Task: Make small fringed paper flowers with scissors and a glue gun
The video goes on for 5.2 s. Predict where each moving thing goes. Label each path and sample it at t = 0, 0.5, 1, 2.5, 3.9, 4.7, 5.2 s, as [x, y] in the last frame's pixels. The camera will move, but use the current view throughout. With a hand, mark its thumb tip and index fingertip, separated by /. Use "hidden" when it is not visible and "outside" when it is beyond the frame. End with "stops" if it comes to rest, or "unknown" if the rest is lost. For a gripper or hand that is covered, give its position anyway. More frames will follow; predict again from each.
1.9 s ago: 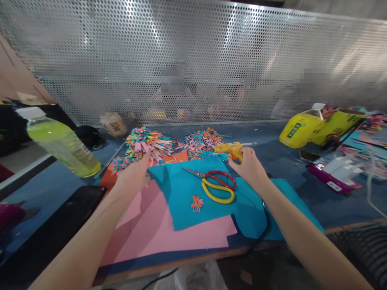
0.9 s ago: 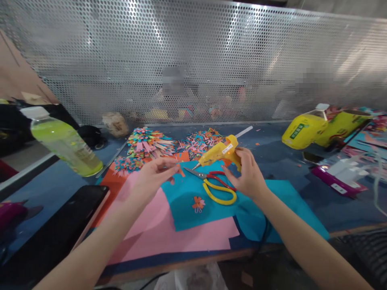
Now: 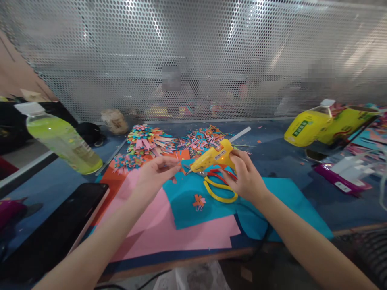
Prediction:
yellow glue gun: [214, 156] [214, 156] [214, 157] [225, 160] stops
small orange and pink paper flower: [199, 202] [199, 202] [199, 202] [198, 202] [203, 180] stops
orange paper strip: [182, 169] [182, 169] [182, 169] [186, 175] [194, 178] stops
left hand: [184, 166]/[179, 164] [183, 166]/[179, 164] [183, 167]/[179, 163] [187, 172]/[184, 167] [193, 175]/[188, 170] [194, 178]/[190, 172] [194, 178]/[190, 172]
right hand: [222, 171]/[225, 156] [222, 171]/[224, 156] [222, 171]/[223, 156] [205, 203]/[197, 202] [210, 179]/[207, 185] stops

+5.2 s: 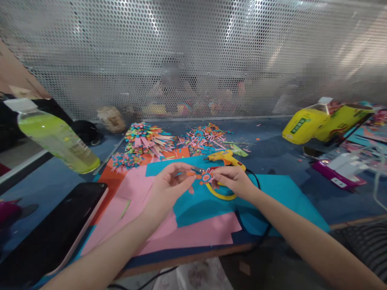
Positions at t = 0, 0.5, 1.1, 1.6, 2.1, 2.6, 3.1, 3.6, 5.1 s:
orange paper strip: [197, 177] [193, 176] [196, 177] [197, 177] [194, 173] [200, 171] [205, 193] [207, 187] [210, 193]
left hand: [196, 176]/[191, 170] [198, 178]/[193, 172] [198, 178]/[193, 171] [197, 177]/[193, 172] [197, 177]/[193, 169] [199, 177]/[201, 179] [203, 179]/[196, 189] [202, 179]/[196, 186] [203, 185]/[202, 188]
right hand: [213, 176]/[208, 183] [213, 176]/[209, 183] [213, 177]/[210, 184] [212, 177]/[210, 184] [213, 176]/[212, 183] [217, 171]/[212, 178] [215, 176]/[205, 170] [208, 182]/[210, 185] [212, 181]/[212, 183]

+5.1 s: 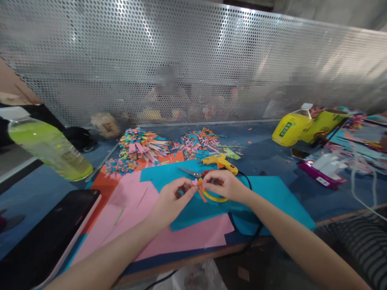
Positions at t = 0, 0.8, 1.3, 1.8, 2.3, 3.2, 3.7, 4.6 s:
yellow glue gun: [218, 162] [217, 160] [211, 155] [207, 158] [208, 157] [212, 154] [227, 160] [227, 160]
small orange and pink paper flower: [199, 183] [187, 172] [183, 171] [181, 172] [181, 171] [179, 169] [177, 160] [170, 160]
orange paper strip: [203, 195] [195, 180] [191, 177] [190, 175] [190, 175] [188, 172] [186, 164] hidden
left hand: [196, 187]/[195, 190] [187, 177]/[184, 177] [182, 173]/[180, 178] [182, 173]/[176, 182] [181, 172]/[175, 182] [180, 171]/[178, 178] [177, 167]/[174, 169] [169, 163]/[168, 164]
right hand: [204, 183]/[205, 185] [219, 166]/[224, 162] [220, 166]/[221, 154] [217, 167]/[215, 155] [218, 167]/[215, 155] [221, 164]/[219, 154] [214, 187]/[214, 180] [198, 196]/[205, 180]

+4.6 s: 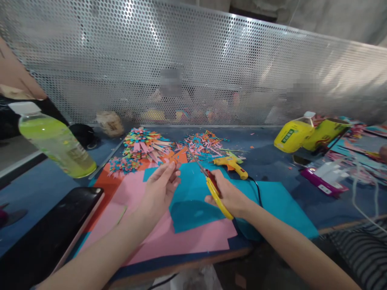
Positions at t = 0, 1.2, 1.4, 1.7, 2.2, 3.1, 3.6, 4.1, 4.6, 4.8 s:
small orange and pink paper flower: [177, 162] [179, 163] [182, 164] [195, 172] [199, 176] [205, 182] stops
orange paper strip: hidden hidden hidden [206, 175] [209, 184] hidden hidden hidden hidden hidden
left hand: [176, 164]/[174, 166] [182, 167]/[180, 169] [185, 170]/[183, 172] [195, 177]/[192, 181] [198, 182]/[196, 184] [201, 187]/[199, 191] [204, 189]/[201, 196] stops
right hand: [203, 199]/[209, 183] [205, 190]/[216, 185] [209, 187]/[219, 181] [213, 184]/[216, 183] [214, 181]/[212, 185] [210, 187]/[212, 188] stops

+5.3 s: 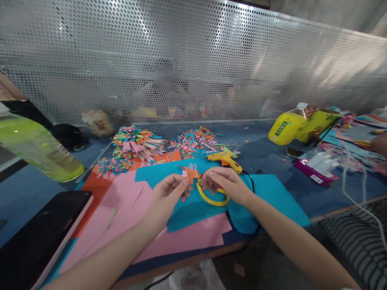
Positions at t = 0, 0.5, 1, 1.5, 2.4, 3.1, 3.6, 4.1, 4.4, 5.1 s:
small orange and pink paper flower: [191, 173] [188, 182] [195, 186] [197, 181] [197, 181] [197, 179] stops
left hand: [189, 180]/[187, 186] [189, 185]/[188, 189] [192, 185]/[196, 192] [188, 184]/[191, 182] [188, 181]/[191, 181] [189, 180]/[192, 180] [189, 180]/[192, 180] [190, 180]/[191, 181] [192, 180]/[190, 170] [196, 183]/[190, 173]
right hand: [209, 173]/[204, 186] [212, 176]/[203, 164] [200, 185]/[201, 183] [201, 185]/[204, 184] [202, 183]/[205, 184] [202, 183]/[206, 183] [202, 183]/[206, 183] [202, 184]/[206, 184] [201, 181]/[206, 182] [201, 186]/[201, 183]

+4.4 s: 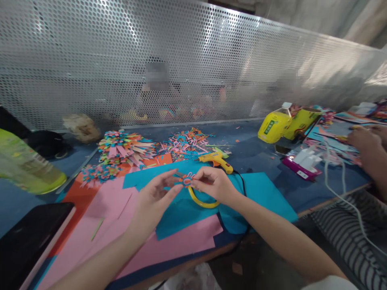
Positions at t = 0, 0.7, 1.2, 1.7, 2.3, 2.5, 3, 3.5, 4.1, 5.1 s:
small orange and pink paper flower: [187, 180] [185, 181] [175, 175] [170, 171] [168, 168] [167, 169] [177, 180] [173, 186] [172, 186] hidden
left hand: [180, 184]/[178, 173] [184, 187]/[179, 176] [174, 183]/[169, 174] [170, 178]/[164, 171] [166, 176]/[161, 171] [166, 175]/[161, 171] [174, 184]/[171, 180] [183, 188]/[185, 172] [174, 175]/[177, 172] [180, 178]/[183, 178]
right hand: [189, 184]/[195, 184] [189, 189]/[190, 186] [211, 176]/[201, 174] [204, 186]/[210, 187] [204, 186]/[205, 180] [205, 183]/[205, 183] [206, 164]/[205, 166] [194, 183]/[181, 179] [205, 163]/[202, 163] [201, 177]/[189, 169]

